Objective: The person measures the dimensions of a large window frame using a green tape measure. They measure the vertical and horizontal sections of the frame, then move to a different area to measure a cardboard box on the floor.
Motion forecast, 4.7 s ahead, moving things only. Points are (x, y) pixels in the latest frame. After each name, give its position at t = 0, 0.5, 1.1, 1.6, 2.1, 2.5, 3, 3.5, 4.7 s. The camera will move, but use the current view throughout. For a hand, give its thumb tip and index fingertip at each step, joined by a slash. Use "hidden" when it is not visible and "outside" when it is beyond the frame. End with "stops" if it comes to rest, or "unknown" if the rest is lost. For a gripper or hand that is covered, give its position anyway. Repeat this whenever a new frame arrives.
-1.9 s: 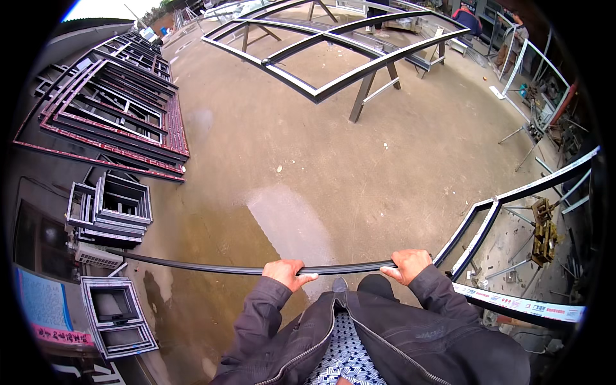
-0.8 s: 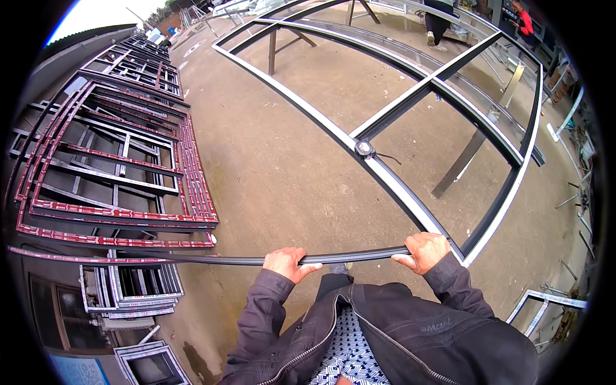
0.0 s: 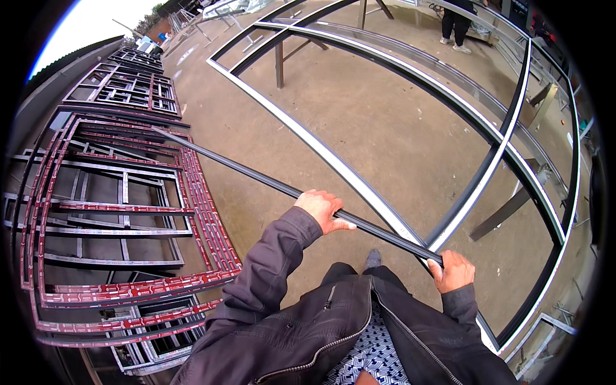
long black glazing strip: (294, 192) (324, 136) (326, 143) (328, 146) (324, 148) (327, 143) (334, 141) (335, 142) (324, 134)
left hand: (352, 229)/(332, 210) (363, 178)/(352, 164) (362, 175)/(354, 166) (363, 175)/(355, 167) (356, 178)/(349, 170) (346, 177)/(342, 168) (343, 170)/(340, 162) (333, 170)/(335, 157) (345, 176)/(343, 162)
right hand: (430, 263)/(446, 264) (422, 237)/(433, 241) (423, 230)/(433, 235) (421, 229)/(431, 235) (411, 232)/(422, 239) (399, 227)/(411, 238) (397, 219)/(407, 229) (392, 222)/(407, 224) (405, 223)/(418, 222)

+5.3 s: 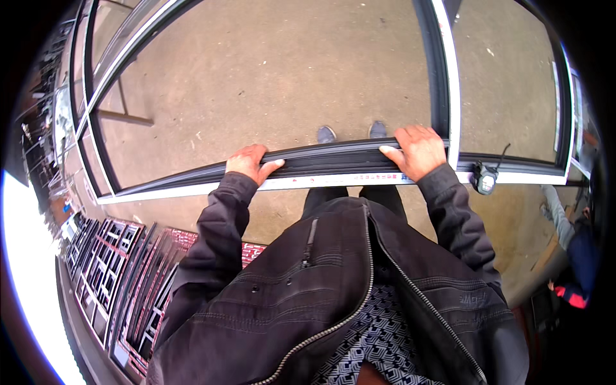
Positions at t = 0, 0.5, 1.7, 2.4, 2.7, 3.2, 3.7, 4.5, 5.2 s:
long black glazing strip: (223, 168) (239, 169) (246, 170) (245, 168) (248, 168) (249, 168) (242, 166) (256, 161) (207, 161)
left hand: (281, 162)/(264, 157) (274, 169)/(259, 163) (264, 184)/(266, 158) (263, 183)/(265, 161) (266, 185)/(268, 163) (266, 184)/(269, 159) (279, 182)/(281, 158) (241, 179)/(231, 161) (192, 182)/(183, 170)
right hand: (386, 149)/(403, 142) (378, 161)/(395, 156) (386, 179)/(391, 160) (394, 177)/(390, 159) (392, 181)/(389, 160) (392, 171)/(392, 159) (349, 177)/(348, 162) (353, 169)/(347, 149) (317, 166)/(304, 146)

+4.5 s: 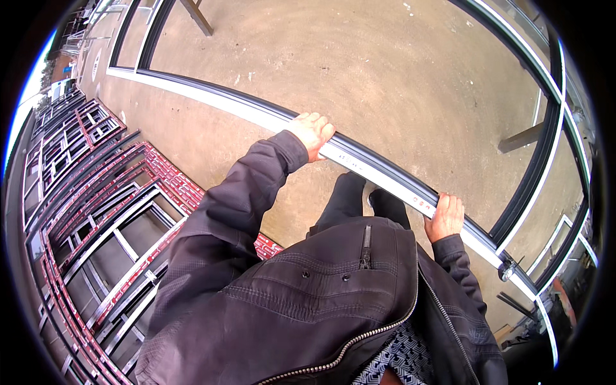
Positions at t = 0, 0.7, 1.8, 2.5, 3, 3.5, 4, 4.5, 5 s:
long black glazing strip: (356, 149) (286, 108) (264, 97) (189, 85) (163, 83) (166, 81) (208, 85) (163, 82) (164, 82)
left hand: (325, 154)/(329, 130) (253, 118)/(254, 99) (265, 108)/(266, 97) (279, 104)/(282, 95) (208, 87)/(210, 82) stops
right hand: (431, 213)/(440, 195) (402, 191)/(409, 169) (165, 23)/(180, 11) (144, 67)/(158, 70) (142, 68)/(156, 75) (147, 68)/(161, 71) (160, 31)/(171, 34) (143, 69)/(154, 72) (145, 72)/(154, 73)

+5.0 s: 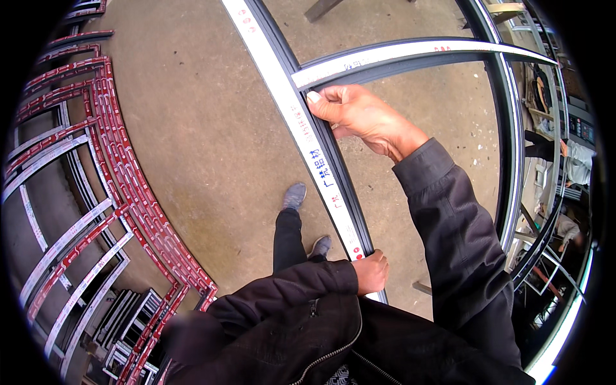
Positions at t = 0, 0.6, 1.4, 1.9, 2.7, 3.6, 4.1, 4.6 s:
right hand: (307, 102)/(306, 113) (344, 83)/(338, 102) (413, 75)/(404, 89) (313, 93)/(314, 114) (306, 101)/(303, 118) (306, 104)/(303, 124) (304, 104)/(305, 125) (299, 104)/(303, 127)

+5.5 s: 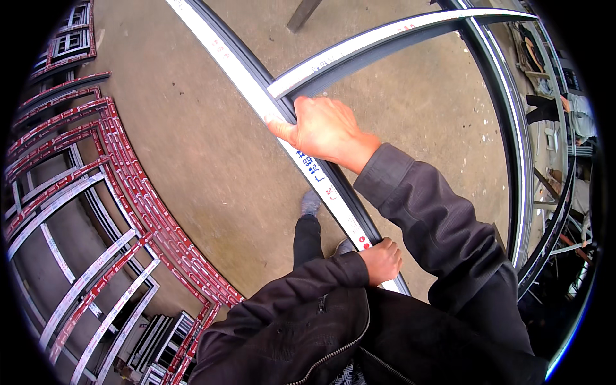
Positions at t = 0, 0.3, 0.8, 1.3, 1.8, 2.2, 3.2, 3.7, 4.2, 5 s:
long black glazing strip: (403, 284) (402, 288) (407, 300) (410, 309) (420, 321) (415, 315) (407, 304) (392, 272) (386, 263) (384, 263)
left hand: (391, 266)/(390, 258) (380, 271)/(385, 259) (353, 269)/(370, 239) (343, 239)/(367, 224) (384, 293)/(400, 276) (371, 254)/(378, 242) (381, 296)/(394, 278) (394, 297)/(396, 272) (382, 231)/(367, 219) (326, 133)/(306, 129)
right hand: (269, 124)/(305, 124) (279, 133)/(305, 132) (415, 254)/(406, 255) (422, 320)/(417, 319) (430, 334)/(424, 334) (430, 335)/(424, 336) (426, 331)/(422, 332) (416, 305)/(413, 307) (410, 291)/(406, 294) (391, 256)/(385, 260)

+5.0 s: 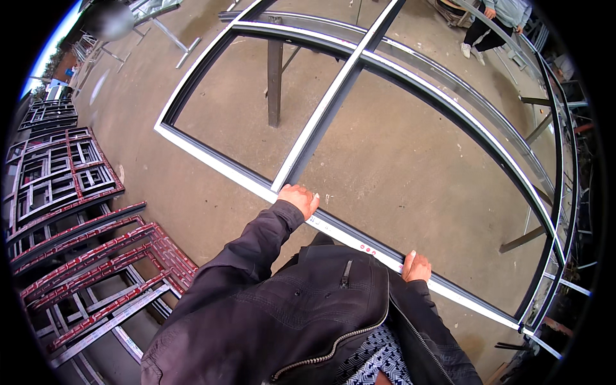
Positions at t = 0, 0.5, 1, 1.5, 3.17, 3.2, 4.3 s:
left hand: (317, 197)/(306, 201) (315, 198)/(302, 200) (306, 209)/(303, 201) (296, 204)/(294, 195) (473, 300)/(474, 284) (475, 301)/(476, 285) (501, 311)/(503, 301)
right hand: (411, 254)/(410, 261) (409, 252)/(408, 262) (410, 253)/(409, 261) (404, 249)/(403, 258) (444, 353)/(445, 351) (447, 355)/(448, 353) (510, 326)/(519, 317)

